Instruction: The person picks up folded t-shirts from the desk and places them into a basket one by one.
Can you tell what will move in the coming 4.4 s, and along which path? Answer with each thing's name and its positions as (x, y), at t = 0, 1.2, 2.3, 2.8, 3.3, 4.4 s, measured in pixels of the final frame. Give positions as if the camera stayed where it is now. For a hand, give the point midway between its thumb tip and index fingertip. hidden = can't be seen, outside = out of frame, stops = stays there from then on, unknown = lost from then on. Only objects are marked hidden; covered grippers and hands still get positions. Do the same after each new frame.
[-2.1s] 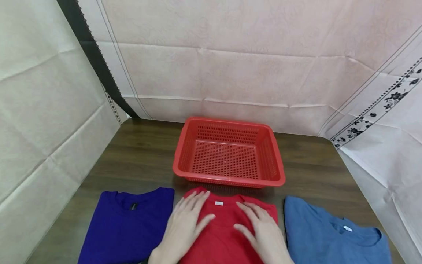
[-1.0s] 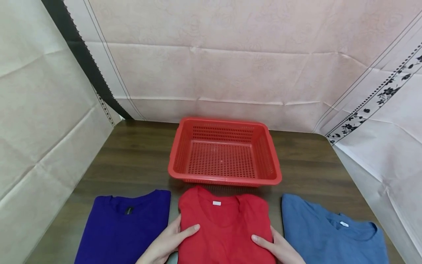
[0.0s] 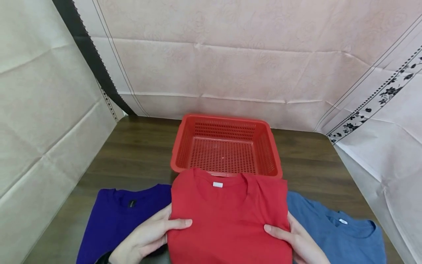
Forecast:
red folded t-shirt: (229, 221) (228, 151) (225, 156) stops
left hand: (190, 209) (204, 138) (208, 152) (139, 185) (86, 219) (95, 214)
right hand: (266, 213) (256, 141) (235, 158) (192, 204) (168, 209) (153, 203)

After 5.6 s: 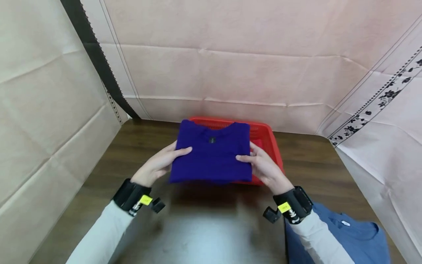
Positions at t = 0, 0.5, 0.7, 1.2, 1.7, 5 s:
dark purple folded t-shirt: (212, 153) (235, 149) (234, 154) (227, 152) stops
left hand: (189, 142) (212, 137) (211, 142) (215, 159) (218, 161) unknown
right hand: (236, 147) (253, 146) (255, 148) (242, 163) (246, 161) unknown

